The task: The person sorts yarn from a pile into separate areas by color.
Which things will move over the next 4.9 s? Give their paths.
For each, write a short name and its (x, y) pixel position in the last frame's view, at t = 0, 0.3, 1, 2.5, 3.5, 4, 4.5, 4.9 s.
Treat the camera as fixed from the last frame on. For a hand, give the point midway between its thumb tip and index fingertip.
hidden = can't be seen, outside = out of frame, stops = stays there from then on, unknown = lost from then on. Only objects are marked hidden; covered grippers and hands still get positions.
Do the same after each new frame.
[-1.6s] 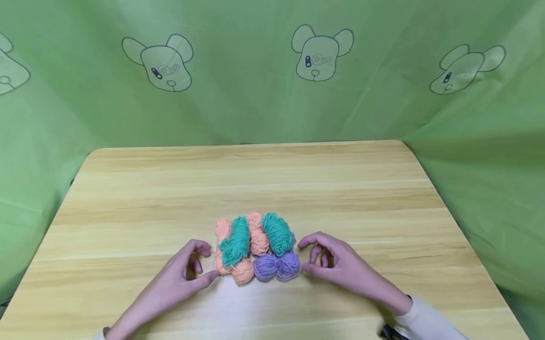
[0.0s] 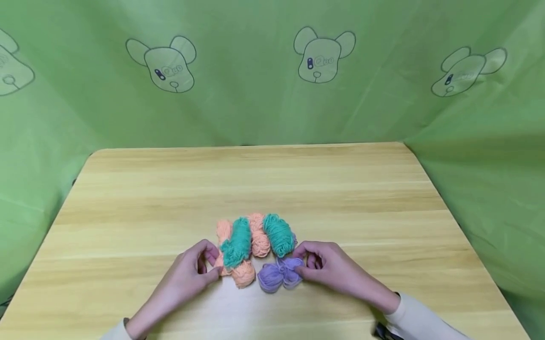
large purple yarn skein: (281, 275) (286, 275) (295, 269) (328, 231) (357, 212) (373, 211) (387, 212) (392, 215)
right hand: (306, 266) (310, 264) (321, 259) (357, 235) (382, 225) (396, 223) (408, 228) (413, 228)

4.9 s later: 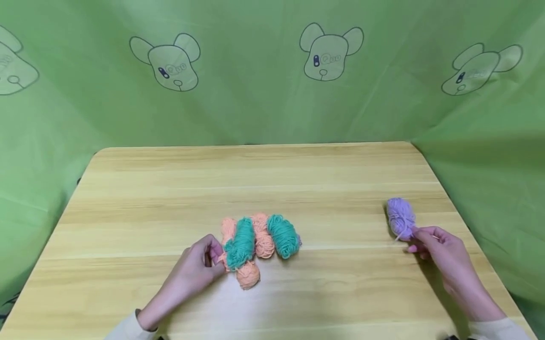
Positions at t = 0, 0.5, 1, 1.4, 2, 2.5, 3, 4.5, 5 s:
thin peach yarn skein: (227, 243) (227, 241) (227, 240) (225, 240) (222, 237) (214, 233) (206, 230) (169, 228) (158, 230)
left hand: (237, 262) (237, 258) (236, 257) (234, 254) (229, 250) (224, 246) (216, 244) (181, 243) (170, 244)
right hand: (420, 231) (420, 235) (422, 233) (428, 226) (418, 225) (396, 222) (375, 220) (315, 242) (308, 245)

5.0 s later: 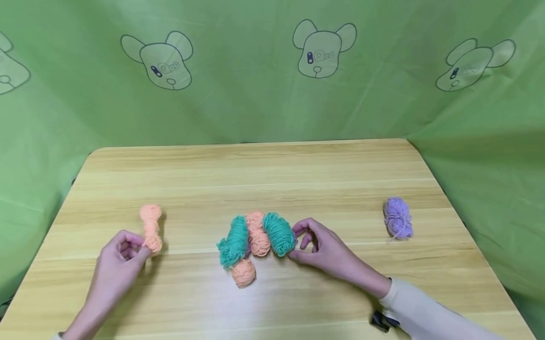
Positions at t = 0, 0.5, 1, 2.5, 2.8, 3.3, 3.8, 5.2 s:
thin peach yarn skein: (152, 230) (141, 230) (138, 232) (151, 229) stops
loose purple yarn skein: (295, 240) (295, 239) (295, 238) (296, 230) (299, 226) (310, 219) (322, 210) (364, 208)
left hand: (165, 244) (155, 245) (152, 247) (180, 232) (195, 228) (214, 219) (223, 213) (257, 212)
right hand: (304, 243) (301, 241) (303, 241) (316, 235) (322, 232) (332, 225) (343, 218) (384, 216)

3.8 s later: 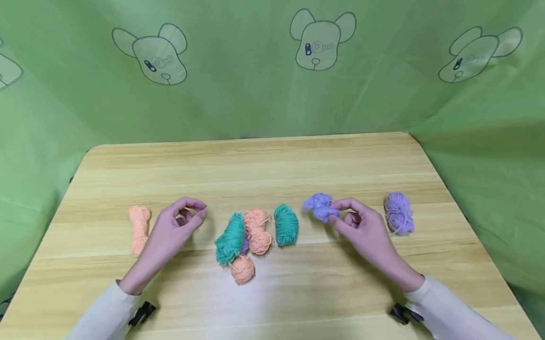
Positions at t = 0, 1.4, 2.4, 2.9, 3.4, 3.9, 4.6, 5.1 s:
loose purple yarn skein: (321, 207) (364, 204) (383, 210) (383, 212) (385, 217) stops
left hand: (221, 211) (256, 209) (265, 214) (267, 215) (267, 219) (260, 220) (256, 217) (258, 214)
right hand: (343, 214) (385, 212) (403, 217) (404, 219) (404, 222) (405, 221) (406, 218) (405, 216)

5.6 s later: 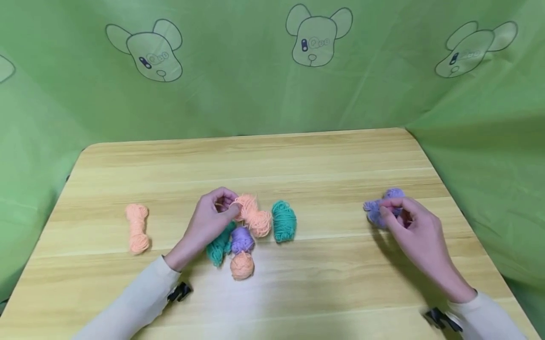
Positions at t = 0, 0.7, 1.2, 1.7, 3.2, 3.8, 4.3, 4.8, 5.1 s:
thick peach yarn skein: (252, 215) (233, 207) (216, 206) (200, 205) (158, 210) (149, 214) (146, 216) (147, 220) (150, 222)
left hand: (253, 205) (233, 199) (216, 198) (200, 197) (158, 208) (148, 211) (144, 214) (146, 219) (148, 222)
right hand: (391, 208) (363, 203) (346, 203) (335, 205) (282, 221) (265, 232) (258, 236) stops

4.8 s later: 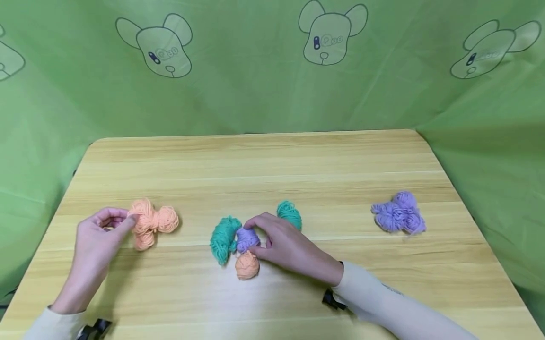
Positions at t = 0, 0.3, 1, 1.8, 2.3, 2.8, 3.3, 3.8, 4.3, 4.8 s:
small purple yarn ball: (247, 240) (248, 241) (251, 241) (251, 244) (252, 241) (253, 237) (258, 230) (267, 220) (282, 213) (308, 204)
left hand: (152, 216) (154, 219) (153, 217) (139, 216) (148, 215) (164, 217) (184, 222) (203, 231) (224, 240) (238, 250)
right hand: (261, 238) (262, 238) (265, 240) (263, 243) (265, 241) (266, 234) (272, 229) (280, 218) (295, 212) (322, 203)

